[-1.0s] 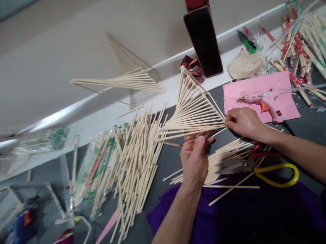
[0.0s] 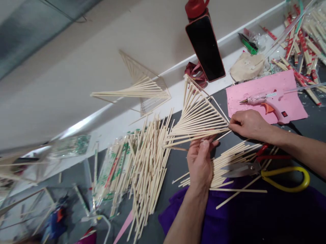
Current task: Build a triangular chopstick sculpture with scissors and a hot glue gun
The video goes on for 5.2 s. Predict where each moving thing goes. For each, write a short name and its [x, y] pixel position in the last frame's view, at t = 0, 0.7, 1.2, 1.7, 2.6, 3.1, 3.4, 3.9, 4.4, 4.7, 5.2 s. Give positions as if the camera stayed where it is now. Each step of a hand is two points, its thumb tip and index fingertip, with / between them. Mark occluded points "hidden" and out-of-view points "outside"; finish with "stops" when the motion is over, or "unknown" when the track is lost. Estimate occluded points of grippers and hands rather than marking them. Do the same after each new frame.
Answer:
twisted triangular chopstick sculpture: [196, 117] [196, 116] [196, 116] [196, 116] [197, 120] [196, 124] [192, 128] [191, 133] [193, 125] stops
left hand: [209, 139]/[207, 136] [209, 139]/[207, 134] [209, 139]/[207, 134] [209, 138]/[207, 134] [204, 139]/[204, 132] [206, 140]/[202, 134] [197, 144]/[195, 139] [188, 151]/[187, 140] [189, 139]/[188, 130] [195, 151]/[190, 138] [197, 147]/[193, 139]
right hand: [232, 124]/[232, 127] [230, 125]/[232, 125] [231, 125]/[232, 125] [230, 122]/[232, 124] [227, 131]/[225, 133] [226, 142]/[221, 139] [227, 145]/[219, 140] [229, 134]/[225, 131] [229, 137]/[224, 132] [229, 137]/[226, 136] [230, 137]/[226, 137]

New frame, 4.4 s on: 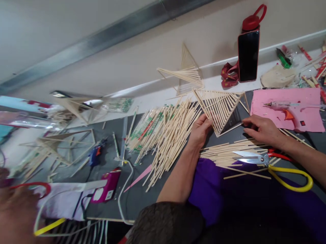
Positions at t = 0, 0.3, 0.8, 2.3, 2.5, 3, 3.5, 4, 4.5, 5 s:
left hand: [214, 120]/[214, 114] [215, 131]/[212, 121] [217, 129]/[214, 123] [173, 77]/[176, 98] [180, 80]/[185, 88] [195, 88]/[195, 88] [196, 88]/[196, 88] [191, 83]/[192, 83] [188, 77]/[193, 81] [194, 88]/[195, 88]
right hand: [245, 129]/[241, 125] [245, 129]/[242, 129] [245, 130]/[242, 130] stops

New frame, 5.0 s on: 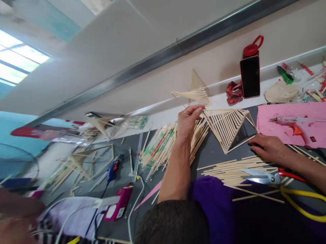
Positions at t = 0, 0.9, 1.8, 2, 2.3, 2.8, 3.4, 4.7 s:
twisted triangular chopstick sculpture: [228, 127] [228, 127] [228, 127] [228, 127] [228, 126] [224, 123] [224, 105] [229, 110]
left hand: [203, 108]/[204, 108] [202, 115]/[201, 112] [208, 124]/[209, 129] [212, 125]/[213, 129] [213, 128]/[216, 128] [210, 126]/[213, 122] [216, 126]/[217, 125] [217, 130]/[219, 130]
right hand: [253, 146]/[249, 147] [253, 146]/[250, 145] [267, 131]/[265, 132] [265, 124]/[263, 121] [254, 126]/[253, 122] [248, 122]/[251, 127] [222, 120]/[224, 126] [254, 131]/[254, 127]

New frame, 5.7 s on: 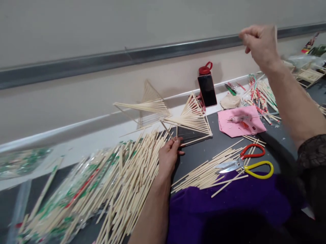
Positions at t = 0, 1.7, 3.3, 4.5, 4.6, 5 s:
twisted triangular chopstick sculpture: [191, 121] [198, 119] [192, 116] [179, 115] stops
left hand: [180, 139]/[182, 139] [189, 144]/[190, 145] [184, 138]/[186, 138] [176, 140]/[176, 137] stops
right hand: [241, 45]/[236, 45] [207, 110]/[210, 109] [208, 108]/[208, 110] [208, 104]/[208, 104] [211, 98]/[213, 94] [200, 97]/[215, 83]

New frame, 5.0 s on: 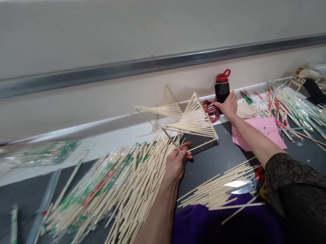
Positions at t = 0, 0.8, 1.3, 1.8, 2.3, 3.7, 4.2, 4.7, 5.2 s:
twisted triangular chopstick sculpture: [193, 123] [194, 119] [195, 113] [197, 113] [196, 112] [195, 103] [200, 92] [199, 98] [199, 99]
black phone with red case and lanyard: [223, 96] [240, 80] [252, 79] stops
dark water bottle with red lid: [222, 89] [222, 89] [222, 89] [222, 89] [222, 89] [233, 89] stops
left hand: [189, 148]/[189, 145] [187, 147]/[187, 144] [187, 147]/[185, 145] [186, 147]/[184, 145] [188, 147]/[187, 145] [193, 138]/[192, 136] [200, 114]/[200, 114] [200, 114]/[200, 114] [197, 116]/[194, 114]
right hand: [215, 104]/[232, 90] [232, 89]/[248, 70] [246, 87]/[259, 71] unknown

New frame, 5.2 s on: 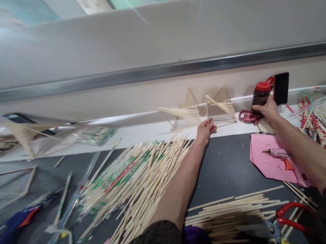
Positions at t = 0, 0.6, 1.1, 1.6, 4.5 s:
dark water bottle with red lid: [260, 98] [260, 98] [262, 92] [239, 141] hidden
left hand: [215, 121]/[212, 119] [216, 126]/[205, 119] [226, 143]/[225, 134] unknown

